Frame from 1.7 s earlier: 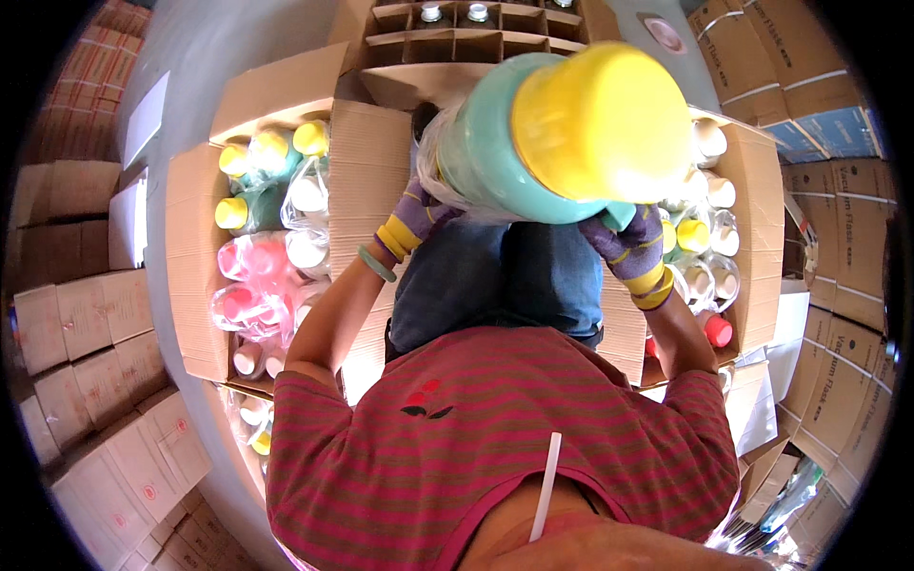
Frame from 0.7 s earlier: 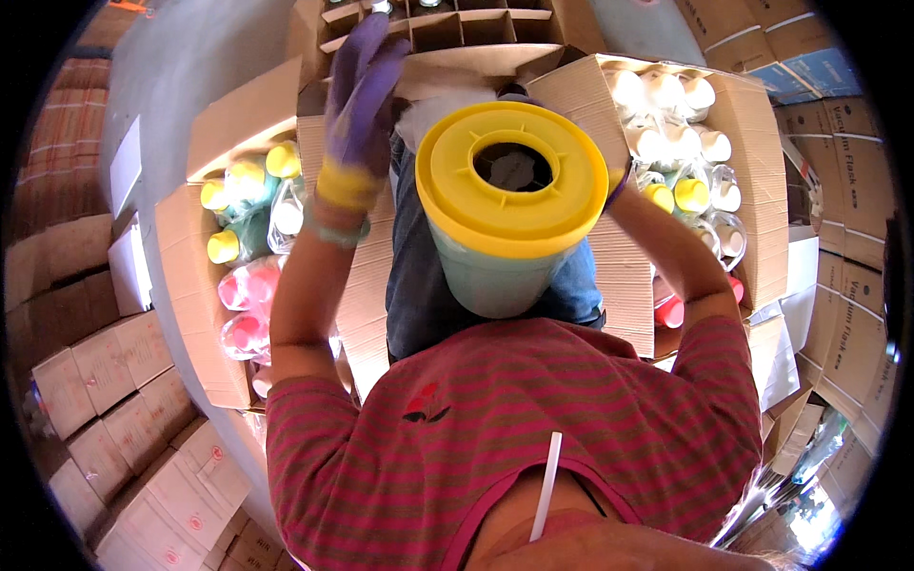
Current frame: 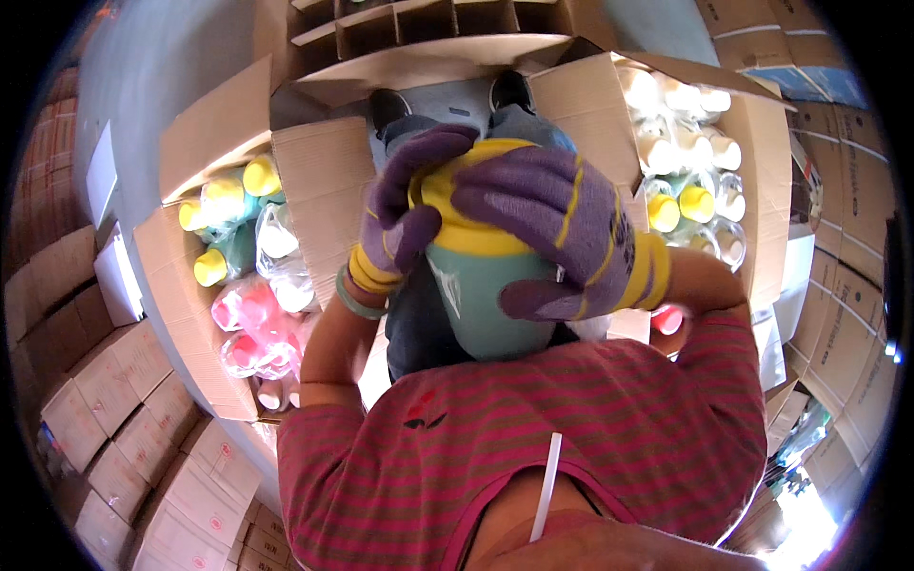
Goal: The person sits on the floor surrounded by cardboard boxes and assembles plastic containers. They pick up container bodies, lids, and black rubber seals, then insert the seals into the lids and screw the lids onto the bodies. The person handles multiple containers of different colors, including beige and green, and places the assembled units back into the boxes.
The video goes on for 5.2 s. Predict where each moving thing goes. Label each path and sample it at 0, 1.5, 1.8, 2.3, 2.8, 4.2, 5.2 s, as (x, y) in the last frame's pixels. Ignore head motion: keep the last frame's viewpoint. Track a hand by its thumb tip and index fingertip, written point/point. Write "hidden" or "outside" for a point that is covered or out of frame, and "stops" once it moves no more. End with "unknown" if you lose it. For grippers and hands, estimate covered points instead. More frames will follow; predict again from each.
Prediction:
teal plastic flask body: (493, 293) (508, 318) (512, 249) stops
yellow round base lid with black plug: (478, 200) (489, 199) (442, 36) (394, 30) (379, 24) (352, 49) (350, 48)
silver glass flask liner: hidden hidden hidden hidden hidden (423, 6) (472, 66)
left hand: (430, 204)/(459, 152) (482, 334)/(506, 271) (405, 78)/(392, 29) (377, 52)/(369, 41) (370, 37)/(361, 32) (332, 53)/(319, 67) (351, 22)/outside
right hand: (516, 288)/(474, 186) (566, 128)/(507, 90) (504, 6)/outside (428, 57)/(421, 14) (399, 40)/outside (419, 4)/outside (563, 16)/outside

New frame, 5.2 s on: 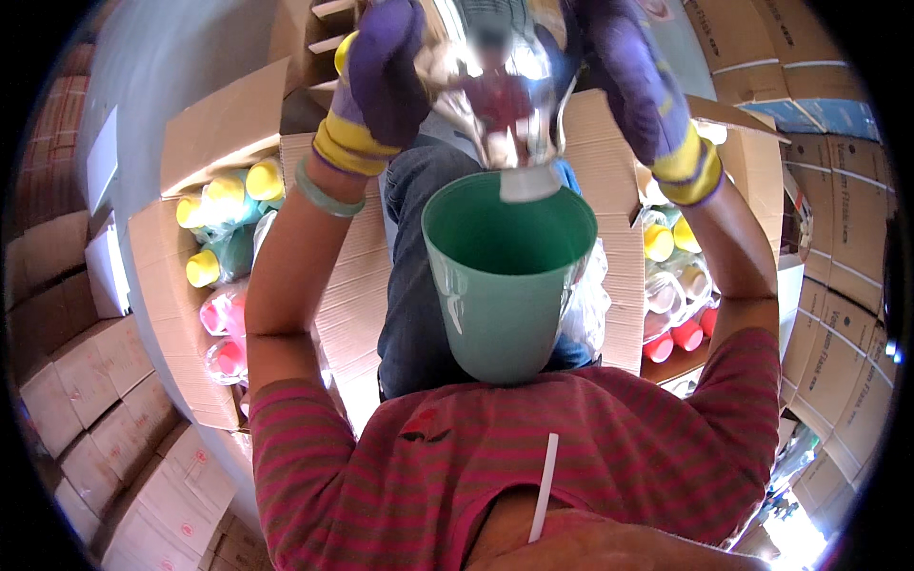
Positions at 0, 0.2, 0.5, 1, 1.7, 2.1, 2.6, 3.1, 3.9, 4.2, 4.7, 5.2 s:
teal plastic flask body: (507, 283) (507, 283) (506, 308) (530, 306) (546, 301) (564, 261) (612, 211) (607, 245) (602, 330) (585, 288) (647, 182) (605, 186)
yellow cup cap: hidden hidden hidden hidden (485, 415) (434, 363) (471, 352) (482, 428) (482, 428) (482, 428) (505, 374) (503, 379)
silver glass flask liner: (496, 86) (492, 107) (513, 188) (536, 240) hidden hidden (574, 207) (524, 275) (520, 364) (499, 288) (604, 136) (488, 180)
left hand: (383, 29)/(425, 11) (459, 176)/(433, 54) (473, 290)/(441, 139) (538, 337)/(455, 139) (506, 371)/(441, 233) (472, 395)/(408, 362) (484, 378)/(443, 317) (578, 399)/(418, 263) (513, 465)/(507, 381) (529, 436)/(460, 300) (479, 409)/(504, 405) (492, 410)/(508, 362)
right hand: (590, 44)/outside (555, 146)/(528, 54) (577, 212)/(553, 133) (569, 280)/(535, 206) (597, 308)/(582, 213) (676, 223)/(644, 215) (692, 226)/(658, 208) (694, 211)/(657, 192) (666, 234)/(607, 212) (694, 244)/(620, 218) (715, 229)/(681, 203) (702, 220)/(679, 199)

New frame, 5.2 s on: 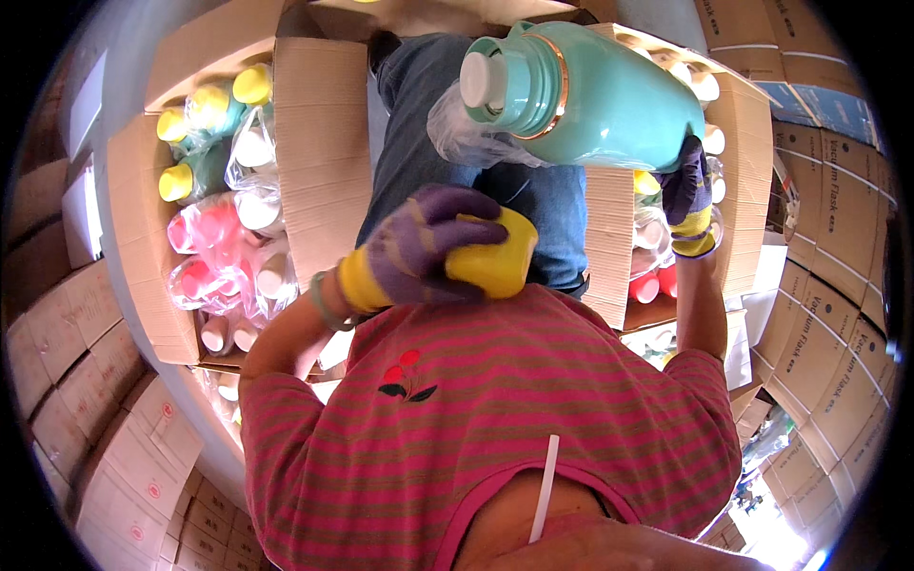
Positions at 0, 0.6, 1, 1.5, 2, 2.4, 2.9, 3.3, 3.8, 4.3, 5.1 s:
teal plastic flask body: (600, 100) (620, 120) (489, 166) (491, 131) (495, 150) (495, 150) (495, 150) (496, 176) (501, 179) (490, 180) (486, 180)
yellow round base lid with black plug: outside outside outside outside outside outside outside (497, 34) (532, 44) (505, 34) (505, 24)
yellow cup cap: (493, 253) (491, 182) hidden hidden hidden hidden hidden hidden hidden hidden hidden
silver glass flask liner: (483, 80) (485, 89) (488, 99) (494, 82) (496, 88) (496, 88) (496, 88) hidden hidden hidden hidden
left hand: (477, 299)/(499, 233) (457, 205)/(456, 157) (360, 194)/(380, 183) outside outside outside outside (421, 3)/(490, 25) (455, 28)/(496, 18) (442, 14)/outside (432, 23)/(477, 3)
right hand: (696, 137)/(673, 120) (715, 127)/(705, 95) (489, 176)/(483, 88) (556, 102)/(514, 75) unknown

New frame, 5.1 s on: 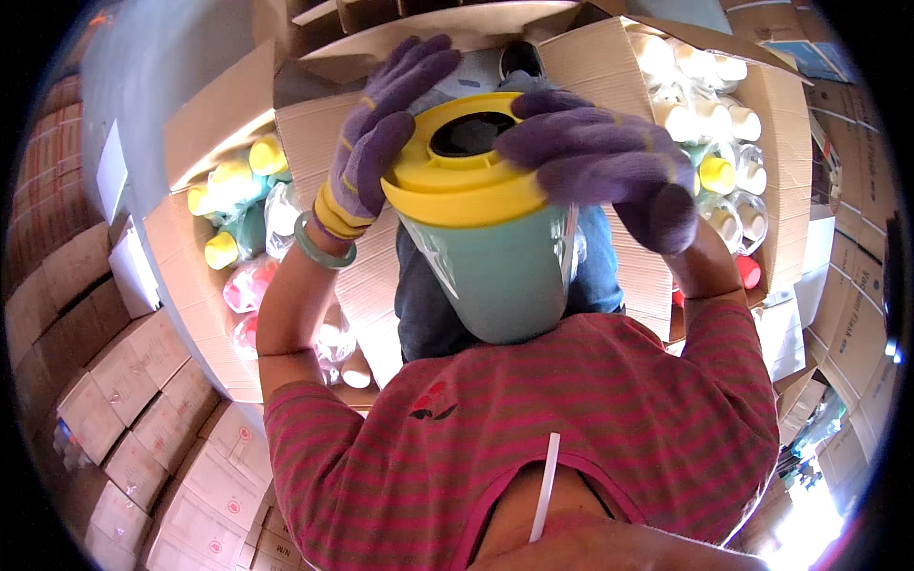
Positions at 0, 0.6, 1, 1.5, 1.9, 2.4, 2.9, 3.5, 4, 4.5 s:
teal plastic flask body: (500, 268) (490, 286) (496, 283) (518, 248) (507, 253) (525, 260) (535, 275) (545, 284) stops
yellow round base lid with black plug: (471, 157) (472, 176) (473, 187) (506, 154) (488, 153) (527, 154) (538, 159) (574, 176) (548, 168) (551, 173)
two-pronged metal wrench: hidden hidden hidden hidden hidden (666, 163) (599, 68) (560, 91) (588, 64) (538, 116)
left hand: (405, 131)/(454, 76) (442, 104)/(483, 57) (415, 146)/(494, 65) (430, 133)/(495, 101) (394, 157)/(444, 126) (457, 202)/(465, 150) (548, 247)/(508, 159) (575, 270)/(540, 185) (541, 274)/(495, 190) (549, 263)/(503, 180)
right hand: (604, 128)/(536, 121) (593, 149)/(522, 136) (544, 202)/(487, 164) (594, 133)/(532, 119) (655, 96)/(658, 79) (649, 143)/(660, 154) (628, 60)/(608, 84) (567, 113)/(593, 113) (532, 117)/(542, 105) (576, 126)/(565, 103)

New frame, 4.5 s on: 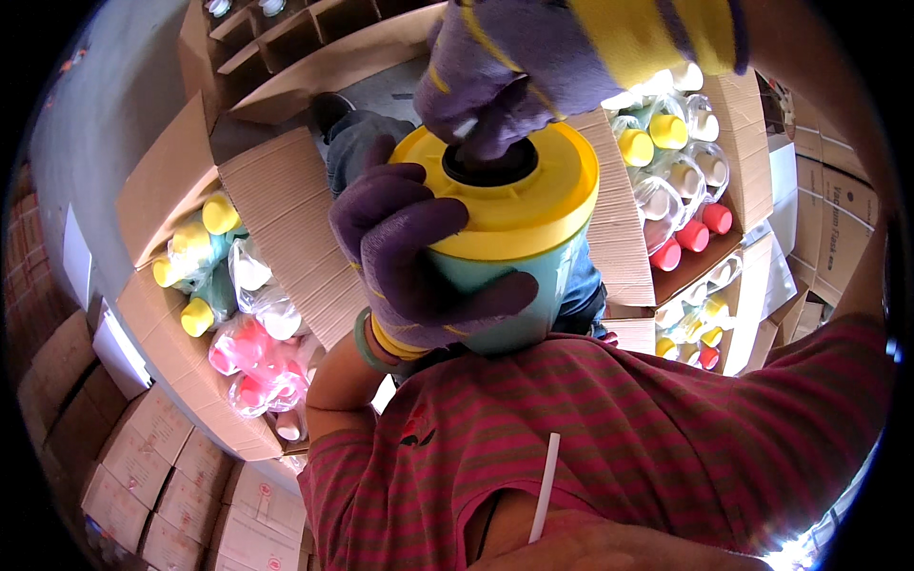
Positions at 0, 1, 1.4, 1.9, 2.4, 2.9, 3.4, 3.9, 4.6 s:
teal plastic flask body: (511, 290) (507, 289) (511, 287) (499, 289) (499, 276) (475, 285) (476, 285) (451, 295) (479, 287)
yellow round base lid with black plug: (496, 183) (481, 180) (493, 174) (460, 174) (464, 169) (455, 189) (472, 198) (467, 187) (462, 172)
two-pronged metal wrench: (468, 128) (453, 125) (507, 96) hidden hidden hidden hidden hidden (598, 103)
left hand: (516, 272)/(447, 206) (497, 270)/(423, 206) (507, 266)/(443, 205) (469, 267)/(395, 211) (371, 242)/(383, 218) (367, 188)/(406, 119) (418, 157)/(463, 83) (429, 205)/(472, 86) (405, 176)/(418, 154)
right hand: (510, 130)/(494, 107) (474, 109)/(432, 118) (457, 114)/(412, 125) (553, 43)/(535, 28) (579, 87)/(571, 62) (494, 141)/(453, 118) (503, 88)/(454, 84) (495, 144)/(440, 151) (589, 107)/(596, 87)

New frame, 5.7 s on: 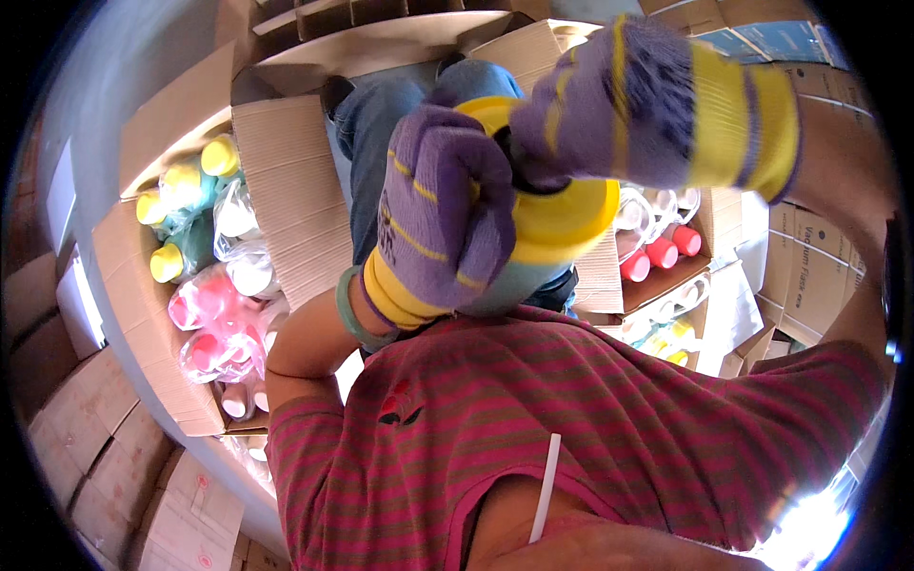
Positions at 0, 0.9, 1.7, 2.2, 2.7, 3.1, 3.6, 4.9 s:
teal plastic flask body: (514, 283) (468, 323) (455, 295) (512, 276) (483, 282) (493, 280) (531, 270) (523, 271)
yellow round base lid with black plug: (546, 193) (542, 290) (540, 277) (560, 203) (545, 211) (552, 212) (581, 201) (561, 182)
two-pronged metal wrench: hidden (530, 162) (549, 142) (564, 116) (574, 162) (577, 181) (590, 132) (561, 124)
left hand: (499, 193)/(502, 167) (484, 254)/(478, 231) (497, 343)/(510, 236) (550, 275)/(530, 190) (518, 304)/(508, 213) (524, 308)/(517, 213) (572, 275)/(558, 198) (551, 246)/(534, 171)
right hand: (554, 151)/(540, 104) (643, 247)/(609, 220) (600, 253)/(555, 231) (547, 154)/(543, 119) (611, 168)/(618, 143) (617, 190)/(619, 160) (571, 162)/(624, 163) (549, 159)/(568, 134)

